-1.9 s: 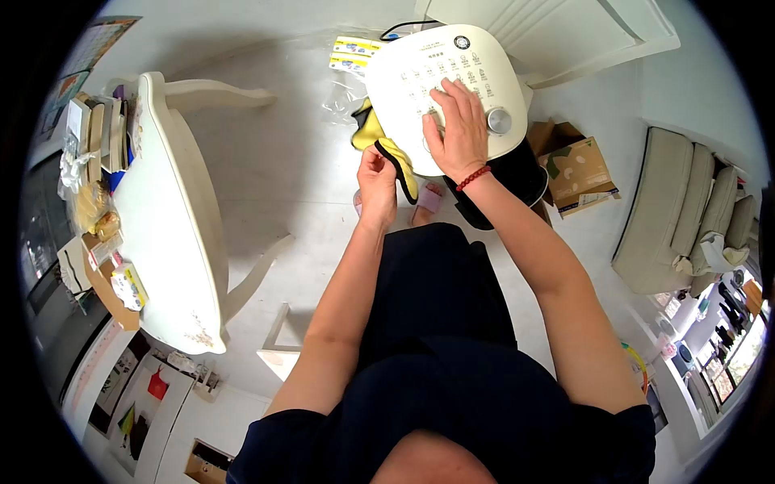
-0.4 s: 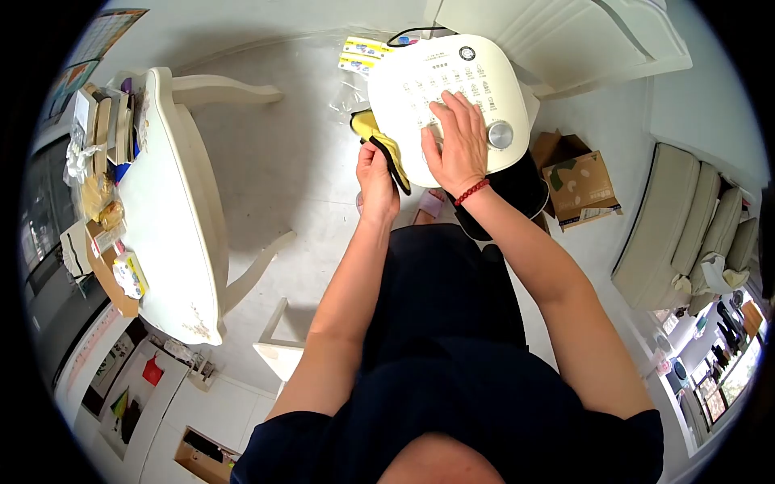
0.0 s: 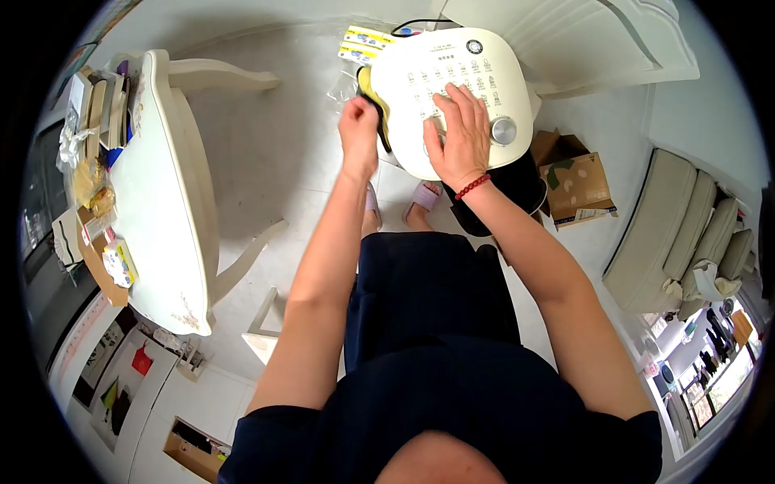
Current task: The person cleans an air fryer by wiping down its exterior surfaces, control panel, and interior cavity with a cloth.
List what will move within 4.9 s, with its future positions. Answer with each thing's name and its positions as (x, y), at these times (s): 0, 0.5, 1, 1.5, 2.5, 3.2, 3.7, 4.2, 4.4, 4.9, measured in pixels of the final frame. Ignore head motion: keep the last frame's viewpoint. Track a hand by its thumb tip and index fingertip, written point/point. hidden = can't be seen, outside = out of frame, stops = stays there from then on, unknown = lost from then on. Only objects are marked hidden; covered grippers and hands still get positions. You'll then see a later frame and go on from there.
yellow and gray cleaning cloth: (372, 99) (374, 120) (400, 185) (423, 187) (475, 167) (479, 253) (481, 262) (446, 321) (439, 348) (383, 390)
black air fryer basket with cream front: (509, 190) (509, 190) (509, 190) (509, 190) (509, 190) (499, 180) (483, 188) (461, 243) (446, 258) (272, 304)
left hand: (374, 107)/(374, 107) (385, 135)/(383, 134) (398, 193)/(388, 194) (446, 149)/(450, 140) (477, 140)/(472, 138) (479, 144)/(474, 143) (479, 141)/(476, 141) (476, 142)/(473, 142) (475, 167)/(476, 157) (174, 324)/(181, 255)
right hand: (427, 124)/(438, 98) (427, 124)/(438, 98) (446, 206)/(447, 198) (431, 193)/(432, 188) (490, 166)/(484, 159) (507, 244)/(531, 235) (485, 248)/(494, 234) (455, 309)/(461, 298) (447, 334)/(452, 317) (370, 374)/(371, 346)

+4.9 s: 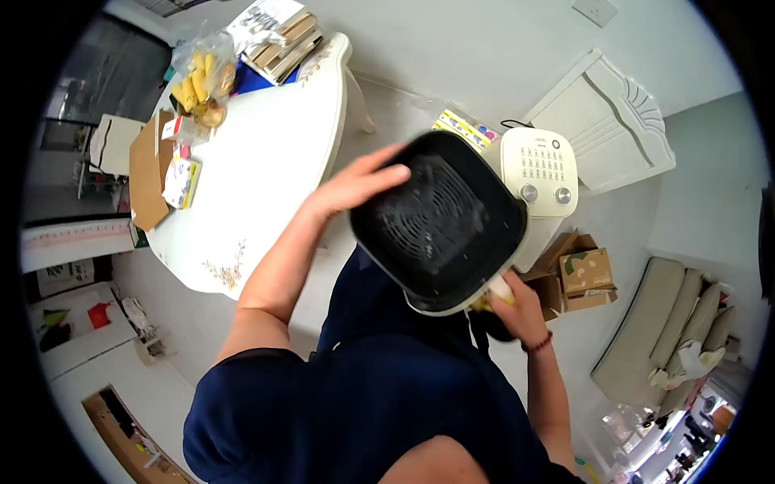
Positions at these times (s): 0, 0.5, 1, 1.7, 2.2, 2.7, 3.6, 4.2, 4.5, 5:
yellow and gray cleaning cloth: (494, 317) (352, 212) (312, 204) (529, 244) (570, 195) (564, 201) (578, 208) (583, 210) (563, 198) (555, 192)
black air fryer basket with cream front: (437, 223) (277, 172) (257, 164) (277, 177) stops
left hand: (407, 172)/(411, 150) (227, 149)/(236, 147) (215, 137)/(228, 137) (535, 188)/(539, 173) (548, 189)/(556, 175) (546, 188)/(555, 175) (572, 191)/(579, 178) (572, 188)/(576, 174) stops
right hand: (492, 295)/(494, 275) (338, 194)/(342, 178) (285, 184)/(294, 176) (547, 245)/(543, 237) (564, 185)/(566, 184) (566, 184)/(567, 182) (579, 214)/(580, 208) (585, 200)/(579, 191) (557, 182)/(550, 173) (550, 177)/(544, 168)

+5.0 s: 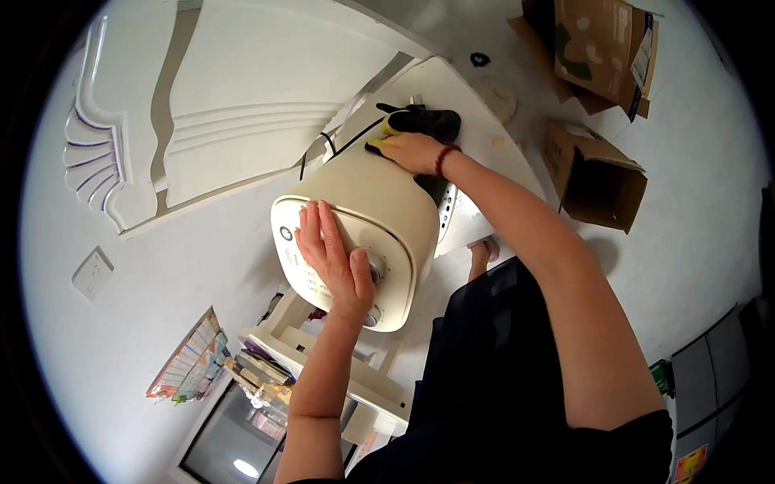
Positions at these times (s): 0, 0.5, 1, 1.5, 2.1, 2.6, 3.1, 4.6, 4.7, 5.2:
yellow and gray cleaning cloth: (415, 126) (392, 127) (363, 140) (378, 121) (416, 145) (399, 175) (441, 156) (480, 229) (495, 251) (485, 311)
left hand: (358, 248)/(321, 205) (359, 246)/(322, 203) (359, 247)/(323, 204) (359, 244)/(320, 202) (358, 247)/(322, 204) (354, 250)/(323, 205) (357, 252)/(331, 205) (384, 336)/(386, 309) (423, 346)/(438, 328) (462, 321)/(472, 305)
right hand: (377, 154)/(364, 153) (362, 159)/(351, 159) (352, 170)/(344, 170) (347, 146)/(347, 152) (401, 183)/(387, 174) (374, 218)/(348, 205) (437, 214)/(431, 201) (514, 228)/(490, 218) (535, 245)/(506, 235) (521, 320)/(508, 299)

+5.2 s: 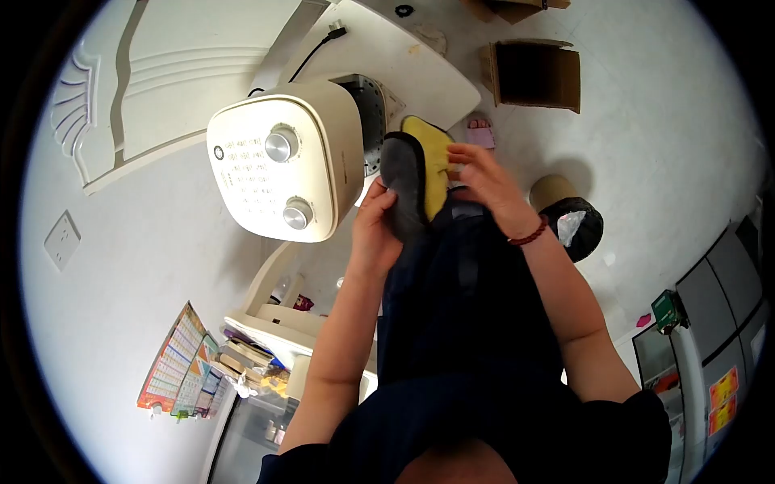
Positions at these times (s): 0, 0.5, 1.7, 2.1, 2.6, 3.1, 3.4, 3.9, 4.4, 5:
yellow and gray cleaning cloth: (417, 173) (291, 105) (263, 100) (225, 155) (228, 164) (235, 152) (247, 179) (254, 170) (251, 173) (250, 150)
left hand: (393, 190)/(401, 171) (302, 191)/(263, 166) (304, 173)/(260, 147) (275, 201)/(256, 182) (263, 255)/(232, 238) (283, 231)/(243, 212) (281, 231)/(246, 211) (276, 231)/(246, 209) (275, 228)/(246, 207) (275, 215)/(244, 192)
right hand: (459, 170)/(443, 159) (318, 148)/(310, 118) (270, 113)/(255, 105) (228, 189)/(234, 181) (226, 173)/(218, 167) (228, 165)/(220, 156) (253, 187)/(246, 181) (249, 176)/(250, 166) (247, 183)/(250, 171) (231, 164)/(225, 150)

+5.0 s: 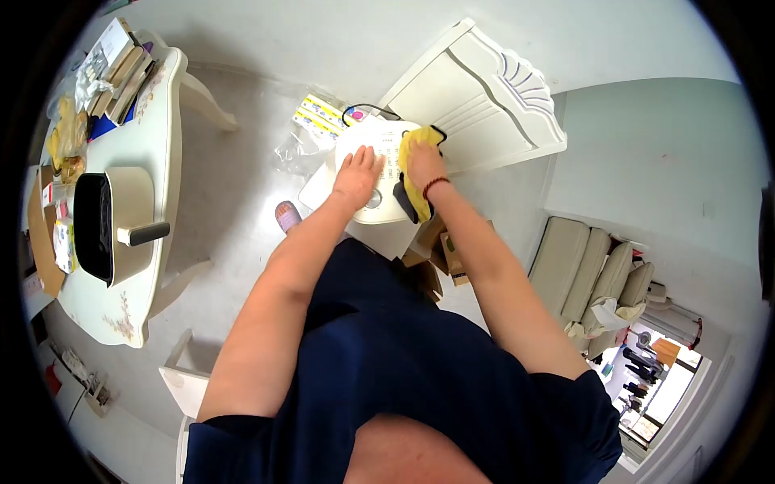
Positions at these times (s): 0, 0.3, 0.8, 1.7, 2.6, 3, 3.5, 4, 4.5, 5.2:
yellow and gray cleaning cloth: (415, 172) (416, 172) (417, 172) (389, 159) (367, 163) (362, 136) (377, 142) (336, 157) (355, 141) (362, 155)
left hand: (366, 179)/(385, 157) (377, 176)/(396, 155) (373, 181)/(392, 157) (353, 143)/(343, 129) (363, 192)/(371, 170) (358, 164)/(360, 143) (332, 149)/(336, 146) (332, 182)/(322, 169) (348, 163)/(335, 141) (360, 183)/(368, 161)
right hand: (409, 156)/(412, 146) (410, 154)/(413, 143) (418, 150)/(419, 138) (440, 140)/(451, 128) (396, 185)/(396, 165) (379, 162)/(380, 140) (434, 136)/(430, 128) (335, 172)/(323, 154) (355, 166)/(356, 137) (375, 178)/(381, 147)

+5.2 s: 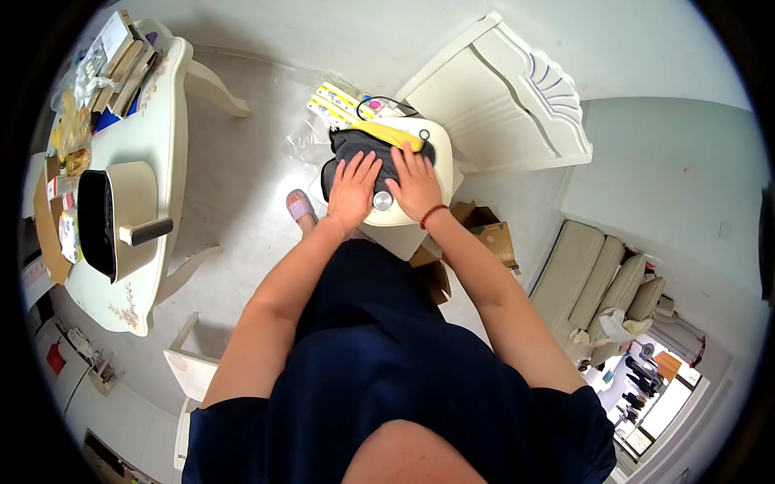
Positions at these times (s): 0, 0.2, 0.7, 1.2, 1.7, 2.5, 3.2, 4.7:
yellow and gray cleaning cloth: (374, 155) (375, 139) (357, 158) (355, 143) (343, 186) (343, 164) (343, 169) (340, 161)
left hand: (370, 185)/(380, 162) (373, 172)/(379, 141) (359, 199)/(352, 165) (357, 150)/(349, 128) (356, 194)/(345, 181) (358, 170)/(355, 153) (356, 172)/(356, 159) (352, 167)/(355, 153)
right hand: (387, 180)/(394, 148) (387, 161)/(407, 130) (367, 190)/(362, 158) (360, 146)/(358, 120) (348, 167)/(339, 154) (356, 143)/(351, 116) stops

